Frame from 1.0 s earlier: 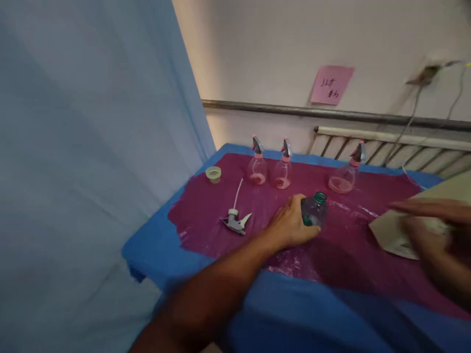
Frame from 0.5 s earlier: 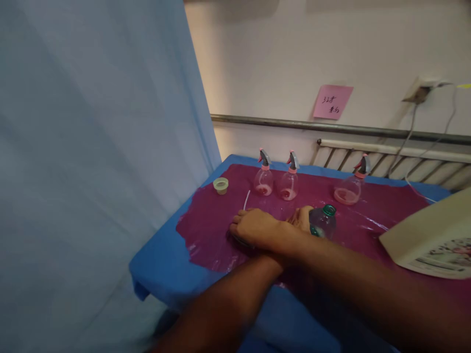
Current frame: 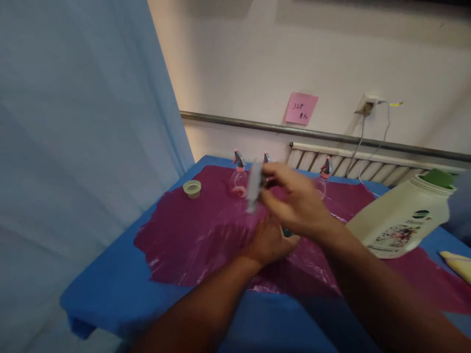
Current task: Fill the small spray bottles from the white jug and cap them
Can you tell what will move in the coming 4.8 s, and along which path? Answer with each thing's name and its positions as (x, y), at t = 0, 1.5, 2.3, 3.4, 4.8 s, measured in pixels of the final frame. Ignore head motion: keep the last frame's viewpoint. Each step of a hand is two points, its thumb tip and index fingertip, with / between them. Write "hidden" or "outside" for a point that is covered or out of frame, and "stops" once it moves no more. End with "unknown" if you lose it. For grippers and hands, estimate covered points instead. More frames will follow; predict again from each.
grey and pale green spray head: (255, 184) (326, 193) (330, 194) (315, 196) (311, 192)
right hand: (257, 193)/(249, 186) (320, 201)/(311, 196) (320, 204)/(313, 201) (318, 207)/(314, 189) (319, 205)/(313, 188)

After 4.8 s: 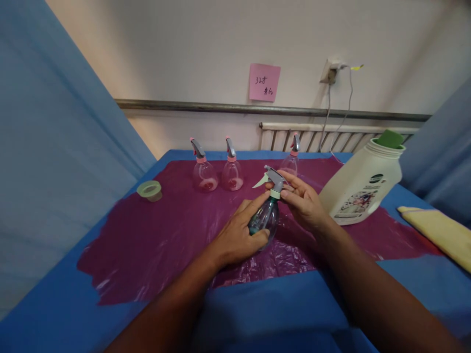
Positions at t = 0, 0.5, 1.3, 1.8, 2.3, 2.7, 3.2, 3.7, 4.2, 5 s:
teal translucent spray bottle: (265, 220) (266, 219) (265, 209) (257, 174) stops
grey and pale green spray head: (273, 178) (278, 180) (282, 174) (265, 145) (260, 149) stops
pink translucent spray bottle: (289, 166) (289, 166) (289, 166) (289, 166) (289, 166) (284, 172) (277, 194) (264, 216) stops
grey and pink spray head: (295, 144) (295, 144) (295, 144) (295, 144) (295, 144) (294, 145) (286, 157) (272, 185) (265, 187) (271, 191)
left hand: (264, 232)/(269, 192) (264, 232)/(271, 193) (271, 226)/(258, 185) (260, 217)/(262, 213) (261, 216)/(263, 213) (260, 216)/(262, 214) (265, 217)/(256, 191) (275, 226)/(263, 202) stops
right hand: (280, 192)/(277, 174) (270, 195)/(275, 175) (278, 187)/(283, 172) (260, 155)/(264, 150) (284, 152)/(290, 136) (290, 156)/(294, 151) (281, 172)/(286, 163) (264, 205)/(270, 191) (267, 203)/(274, 179) (265, 204)/(277, 174)

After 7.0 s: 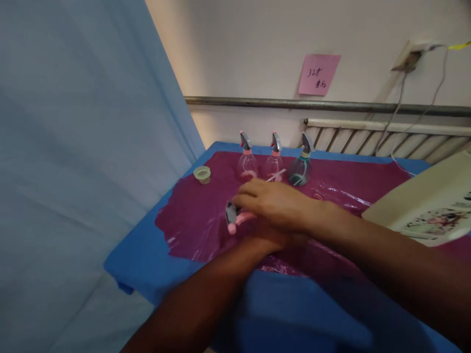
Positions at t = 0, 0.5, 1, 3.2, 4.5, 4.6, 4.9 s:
pink translucent spray bottle: hidden hidden (301, 210) (292, 198) (289, 184) stops
grey and pink spray head: (233, 215) (216, 225) (231, 221) stops
white jug with green spout: (431, 206) (431, 206) (431, 206) (399, 197) (384, 196) stops
right hand: (247, 208)/(238, 207) (224, 218)/(217, 217) (319, 192)/(305, 174) (431, 178)/(430, 178) (403, 170)/(408, 173) stops

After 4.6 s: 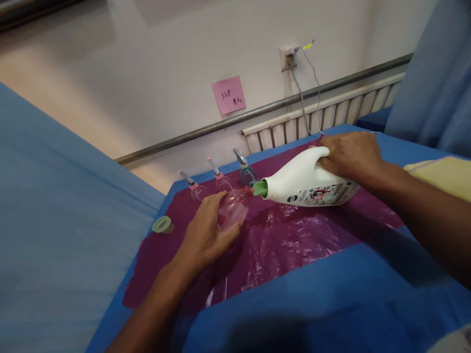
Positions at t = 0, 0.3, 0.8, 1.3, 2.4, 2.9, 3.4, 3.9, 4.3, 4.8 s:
pink translucent spray bottle: (233, 209) (233, 209) (232, 211) (232, 211) (234, 209) (235, 207) (235, 205) (236, 203) (236, 200) (237, 197)
left hand: (236, 222)/(228, 195) (235, 222)/(230, 195) (234, 223)/(230, 196) (235, 223)/(231, 195) (230, 224)/(233, 200) (226, 222)/(232, 198) (228, 220)/(234, 197) (229, 218)/(233, 195) (227, 214)/(236, 192) (225, 211)/(236, 187)
right hand: (315, 155)/(322, 153) (314, 154)/(322, 153) (310, 159)/(318, 154) (310, 159)/(315, 153) (304, 161)/(312, 156) (304, 162)/(311, 156) (306, 162)/(314, 154) stops

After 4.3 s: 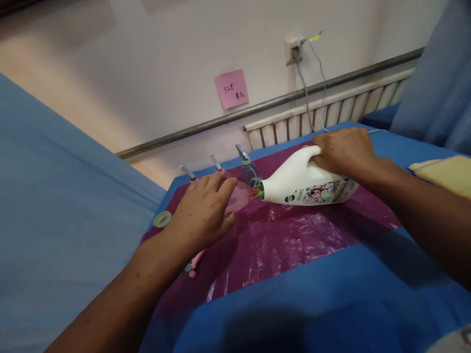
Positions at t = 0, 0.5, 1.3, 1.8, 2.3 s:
pink translucent spray bottle: (238, 196) (239, 193) (242, 187) (246, 183) (253, 176)
left hand: (228, 210)/(237, 188) (226, 207)/(238, 183) (225, 200)/(241, 180) (227, 191)/(247, 170) (236, 181)/(254, 170)
right hand: (310, 157)/(315, 151) (312, 156)/(316, 149) (314, 153)/(318, 148) stops

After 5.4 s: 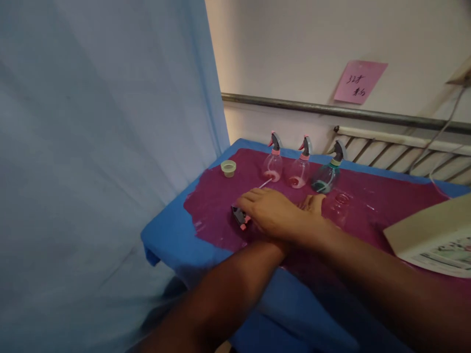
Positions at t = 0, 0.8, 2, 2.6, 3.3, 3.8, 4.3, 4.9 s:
grey and pink spray head: (241, 217) (350, 140) (360, 187) (347, 185) (351, 180) (350, 178) (353, 177) (353, 177)
left hand: (331, 226)/(326, 198) (332, 223)/(324, 194) (338, 223)/(333, 195) (341, 224)/(339, 195) (339, 224)/(338, 185) (335, 222)/(337, 182) stops
right hand: (248, 216)/(243, 214) (341, 150)/(337, 126) (347, 199)/(343, 183) (338, 194)/(341, 187) (352, 193)/(358, 171) (340, 194)/(345, 179) (350, 195)/(351, 174) (344, 193)/(354, 179)

